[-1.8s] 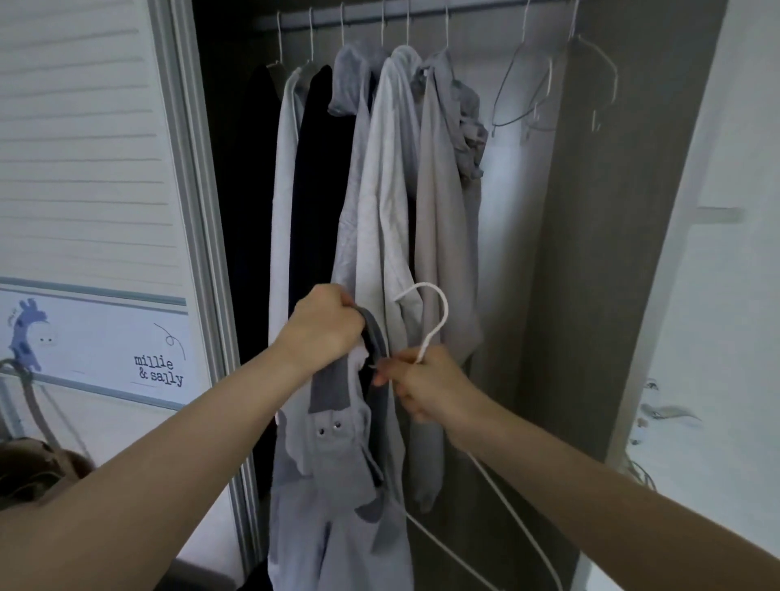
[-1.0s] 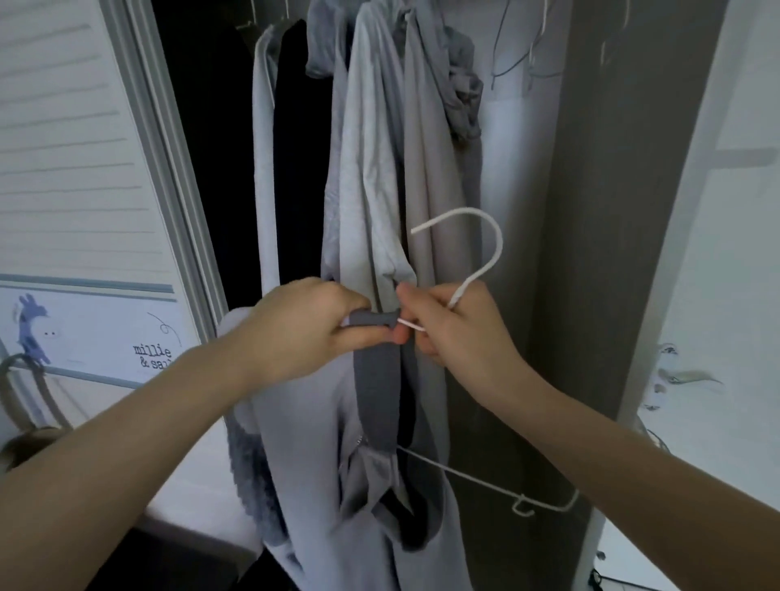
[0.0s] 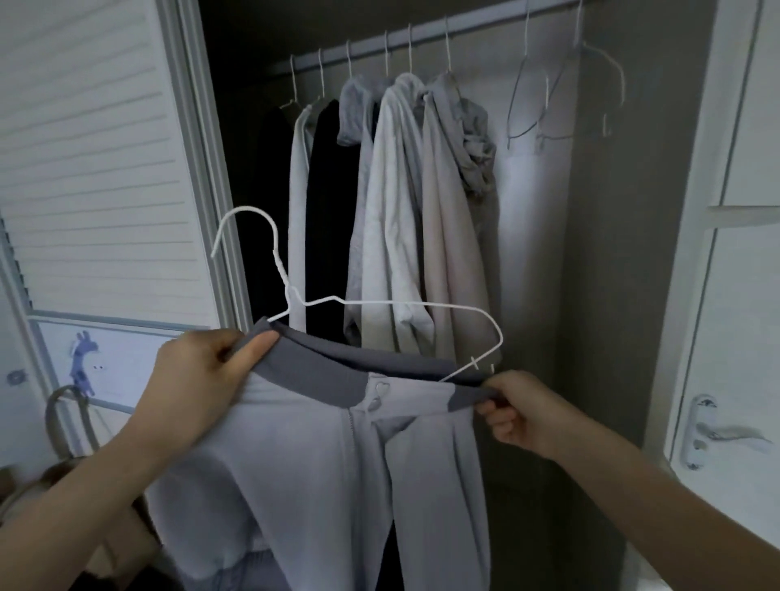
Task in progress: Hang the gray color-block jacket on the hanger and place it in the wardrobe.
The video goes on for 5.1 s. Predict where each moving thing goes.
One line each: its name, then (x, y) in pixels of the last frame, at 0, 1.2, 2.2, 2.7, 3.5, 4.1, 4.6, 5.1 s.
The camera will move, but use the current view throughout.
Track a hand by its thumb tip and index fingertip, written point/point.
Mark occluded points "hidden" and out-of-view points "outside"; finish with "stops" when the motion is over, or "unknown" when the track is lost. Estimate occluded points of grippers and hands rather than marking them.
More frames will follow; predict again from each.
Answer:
gray color-block jacket: (341, 475) (351, 480) (362, 513) (354, 488) (557, 438) (648, 322) (508, 265) (512, 199)
white wire hanger: (323, 311) (290, 336) (328, 351) (301, 305) (522, 207) (552, 5) (492, 40) (500, 22)
left hand: (266, 327)/(224, 371) (258, 371)/(214, 411) (330, 329)/(274, 373) (267, 315)/(229, 356) (445, 255)/(435, 295) (563, 270)/(567, 214) (483, 257)/(488, 229) (450, 160)/(450, 145)
right hand: (481, 399)/(474, 395) (501, 324)/(489, 327) (406, 341)/(406, 358) (443, 312)/(462, 366) (661, 212)/(660, 263) (648, 14)/(661, 44) (529, 53)/(535, 59) (517, 50)/(523, 56)

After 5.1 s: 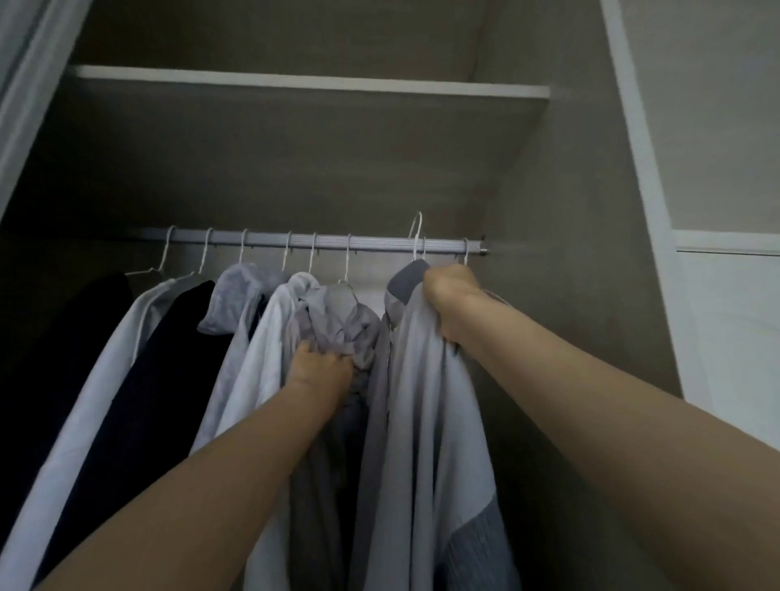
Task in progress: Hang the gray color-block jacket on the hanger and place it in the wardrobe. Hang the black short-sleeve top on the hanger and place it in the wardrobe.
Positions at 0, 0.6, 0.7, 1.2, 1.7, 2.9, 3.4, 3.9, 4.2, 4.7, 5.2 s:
gray color-block jacket: (427, 439) (407, 434) (405, 439) (399, 502) outside stops
white wire hanger: (416, 253) (384, 272) (384, 283) (384, 287) (387, 285) hidden hidden hidden hidden hidden hidden
left hand: (347, 373)/(348, 354) (371, 408)/(370, 415) (366, 418)/(363, 436) (355, 456)/(351, 464) outside unknown
right hand: (428, 280)/(431, 285) (395, 284)/(388, 292) (390, 296)/(392, 300) (382, 326)/(390, 322) (346, 589)/(337, 582) unknown

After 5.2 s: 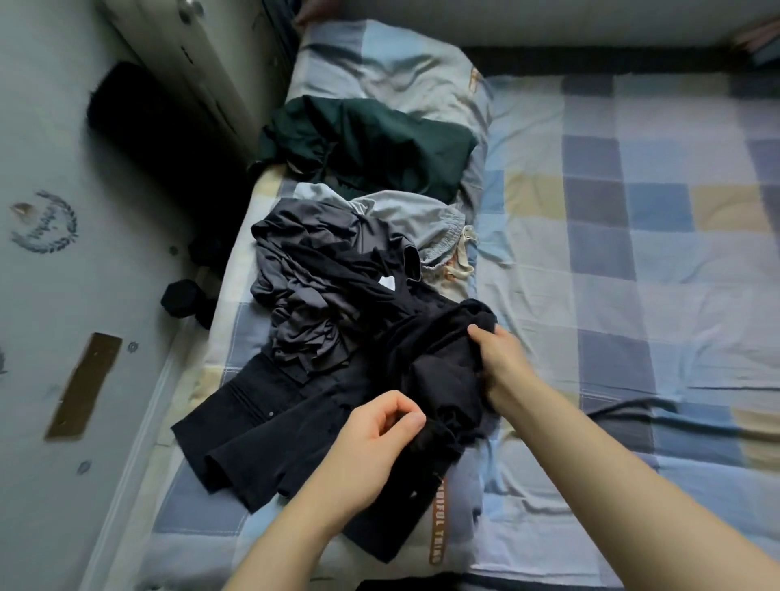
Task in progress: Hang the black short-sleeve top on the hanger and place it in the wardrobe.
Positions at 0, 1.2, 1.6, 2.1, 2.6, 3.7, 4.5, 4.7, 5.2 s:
black short-sleeve top: (427, 359) outside outside hidden hidden hidden hidden hidden hidden

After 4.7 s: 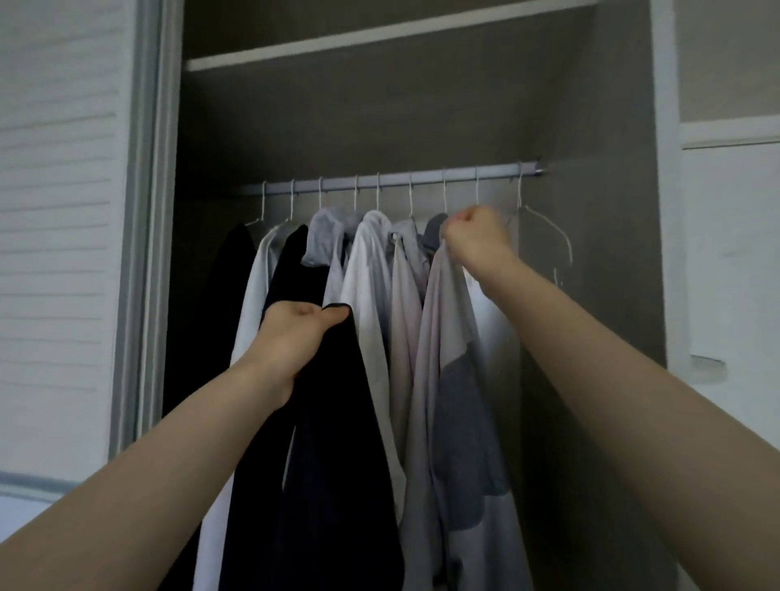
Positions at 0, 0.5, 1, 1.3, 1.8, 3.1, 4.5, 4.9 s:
black short-sleeve top: (335, 469) (303, 410) (321, 395) (318, 410) (276, 541) outside outside outside
white wire hanger: (478, 207) (478, 207) (449, 247) (439, 241) (471, 379) outside (116, 461) outside
left hand: (349, 308)/(341, 332) (332, 295)/(328, 312) (341, 298)/(333, 317) (333, 301)/(327, 320) (280, 365)/(275, 384) (371, 553)/(370, 519) outside (72, 554)/(63, 586)
right hand: (451, 230)/(449, 241) (453, 208)/(474, 200) (468, 238)/(467, 241) (452, 222)/(459, 236) (447, 314)/(452, 319) (380, 534)/(369, 578) outside (447, 542)/(412, 545)

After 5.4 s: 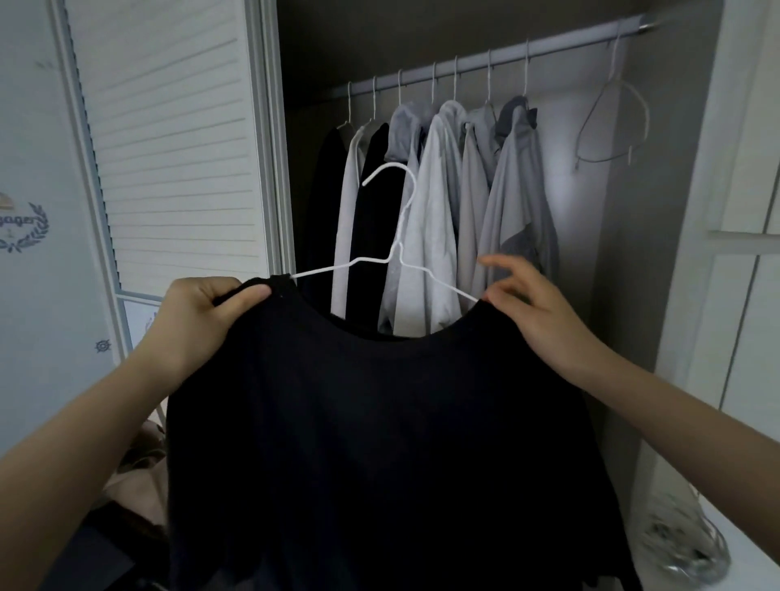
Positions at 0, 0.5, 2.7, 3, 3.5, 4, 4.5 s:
black short-sleeve top: (384, 457) (379, 423) (526, 211) (536, 214) (535, 209) (526, 263) (526, 263)
white wire hanger: (397, 262) (374, 258) (551, 47) (544, 80) (546, 95) (537, 74) hidden
left hand: (265, 288)/(241, 325) (293, 303)/(281, 275) (543, 175)/(539, 190) (542, 193)/(536, 201) (541, 225)/(534, 235) (484, 279)/(492, 289) (309, 398)/(319, 398)
right hand: (489, 292)/(470, 276) (467, 295)/(457, 318) (549, 58)/(545, 59) (554, 92)/(551, 91) (567, 94)/(570, 94) (541, 154)/(549, 131) (373, 344)/(370, 327)

